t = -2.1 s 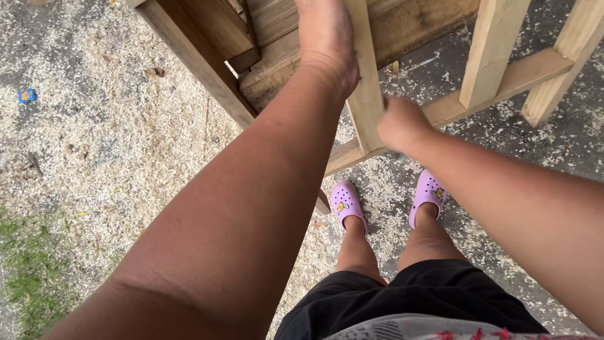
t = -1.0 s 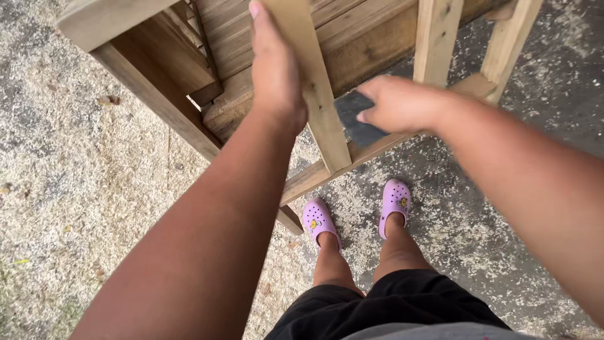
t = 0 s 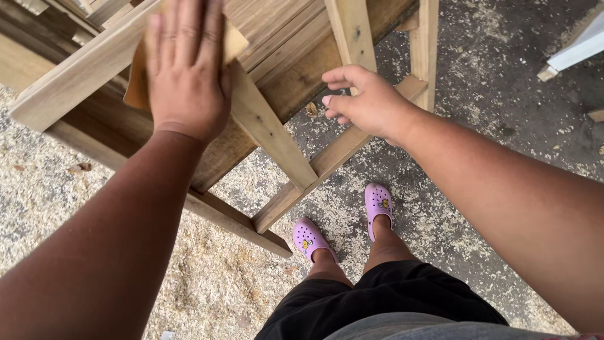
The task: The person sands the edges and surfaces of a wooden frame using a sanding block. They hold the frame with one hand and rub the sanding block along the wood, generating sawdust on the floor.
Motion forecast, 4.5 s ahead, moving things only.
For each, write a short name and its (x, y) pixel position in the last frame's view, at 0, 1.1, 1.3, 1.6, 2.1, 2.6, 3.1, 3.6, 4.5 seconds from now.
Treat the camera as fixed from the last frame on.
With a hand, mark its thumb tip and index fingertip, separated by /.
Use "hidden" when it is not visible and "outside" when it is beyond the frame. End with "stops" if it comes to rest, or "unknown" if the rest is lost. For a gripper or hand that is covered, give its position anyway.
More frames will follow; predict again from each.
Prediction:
sandpaper sheet, black with tan backing: (181, 62) (262, 145) (214, 94) (278, 148) (175, 113) (187, 132) (261, 155) (266, 178) (212, 134)
left hand: (226, 63)/(219, 5) (279, 138)/(304, 110) (246, 101)/(260, 69) (286, 154)/(301, 123) (247, 110)/(255, 94) (253, 124)/(256, 105) (261, 158)/(281, 122) (292, 182)/(308, 155) (270, 134)/(278, 108)
right hand: (328, 101)/(327, 78) (337, 91)/(360, 30) (340, 100)/(367, 48) (342, 119)/(365, 75) (357, 96)/(374, 75) (345, 103)/(360, 77) (344, 105)/(365, 75) (347, 101)/(362, 75) (337, 115)/(361, 74)

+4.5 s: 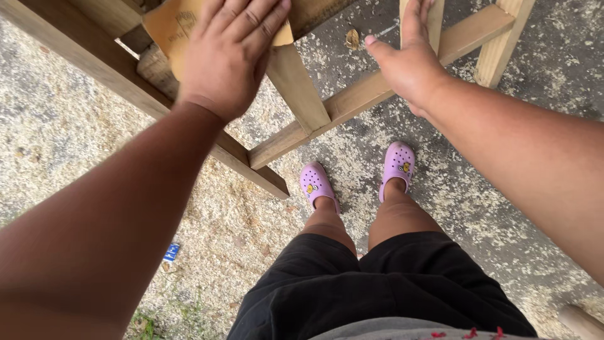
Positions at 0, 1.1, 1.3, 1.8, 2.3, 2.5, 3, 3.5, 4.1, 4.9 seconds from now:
sandpaper sheet, black with tan backing: (193, 33) (284, 123) (278, 79) (169, 49) (191, 27) (192, 19) outside (190, 4) outside outside
left hand: (272, 49)/(288, 12) (329, 144)/(349, 127) (265, 107)/(271, 92) (214, 67)/(198, 3) (197, 56)/outside (162, 59)/(166, 19) (204, 18)/outside (212, 10)/outside (217, 13)/outside (201, 11)/(208, 1)
right hand: (371, 42)/outside (363, 49)/outside (313, 52)/outside (267, 38)/outside (285, 43)/outside (286, 40)/outside (273, 47)/outside (273, 43)/(251, 1) (266, 42)/outside (270, 41)/outside

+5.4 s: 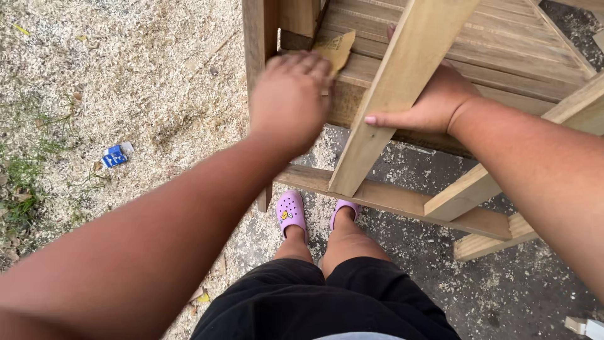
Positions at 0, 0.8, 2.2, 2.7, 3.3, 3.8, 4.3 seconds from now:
sandpaper sheet, black with tan backing: (330, 52) (327, 43) (335, 39) (350, 52) (320, 52) (315, 54) (323, 60)
left hand: (340, 80)/(338, 59) (331, 80)/(337, 50) (340, 89)/(345, 57) (357, 92)/(368, 61) (313, 92)/(315, 59) (329, 84)/(330, 50) (325, 114)/(329, 80)
right hand: (371, 123)/(392, 24) (370, 122)/(393, 16) (372, 122)/(391, 43) (373, 119)/(397, 23) (374, 121)/(392, 78) (371, 121)/(391, 31) (373, 119)/(395, 20)

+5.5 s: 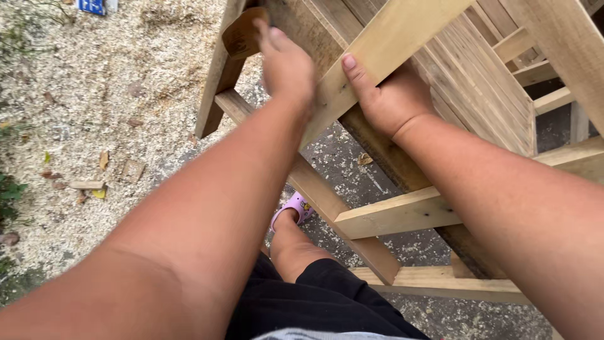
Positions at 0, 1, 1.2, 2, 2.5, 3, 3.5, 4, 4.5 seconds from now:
sandpaper sheet, black with tan backing: (245, 33) hidden hidden (258, 46) (247, 17) (299, 9) outside (323, 22) (342, 8)
left hand: (282, 45)/(268, 32) (286, 61)/(293, 66) (279, 50)/(285, 55) (284, 36)/(266, 26) (294, 27)/(279, 0) (319, 41)/outside (309, 42)/(327, 35) (302, 64)/(327, 53) (300, 58)/(336, 41)
right hand: (344, 64)/(363, 64) (342, 62)/(364, 63) (341, 63)/(362, 62) (341, 65)/(360, 70) (341, 64)/(360, 64) (337, 70)/(361, 67) (331, 107)/(383, 79) (317, 119)/(344, 117) (346, 103)/(420, 130)

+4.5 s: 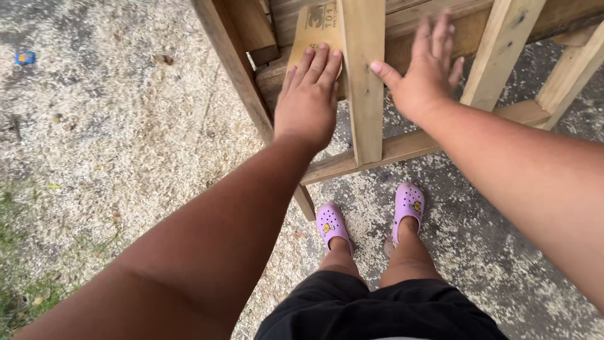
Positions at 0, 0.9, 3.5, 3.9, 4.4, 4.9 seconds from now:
sandpaper sheet, black with tan backing: (316, 33) (431, 71) hidden hidden hidden hidden
left hand: (330, 84)/(333, 51) (404, 48)/(394, 58) (317, 104)/(343, 16) (322, 101)/(341, 15) stops
right hand: (375, 68)/(434, 14) (459, 69)/(448, 64) unknown

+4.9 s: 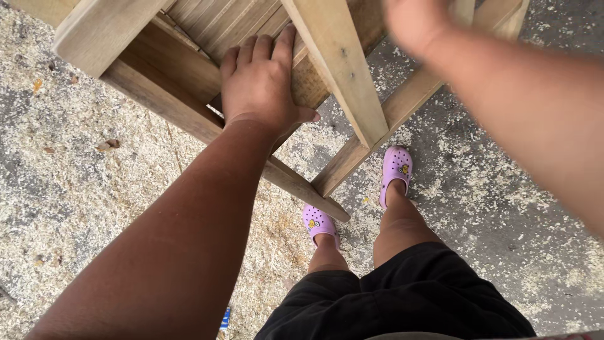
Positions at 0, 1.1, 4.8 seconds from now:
left hand: (312, 120)/(285, 21) (311, 119)/(285, 21) (310, 117)/(285, 34)

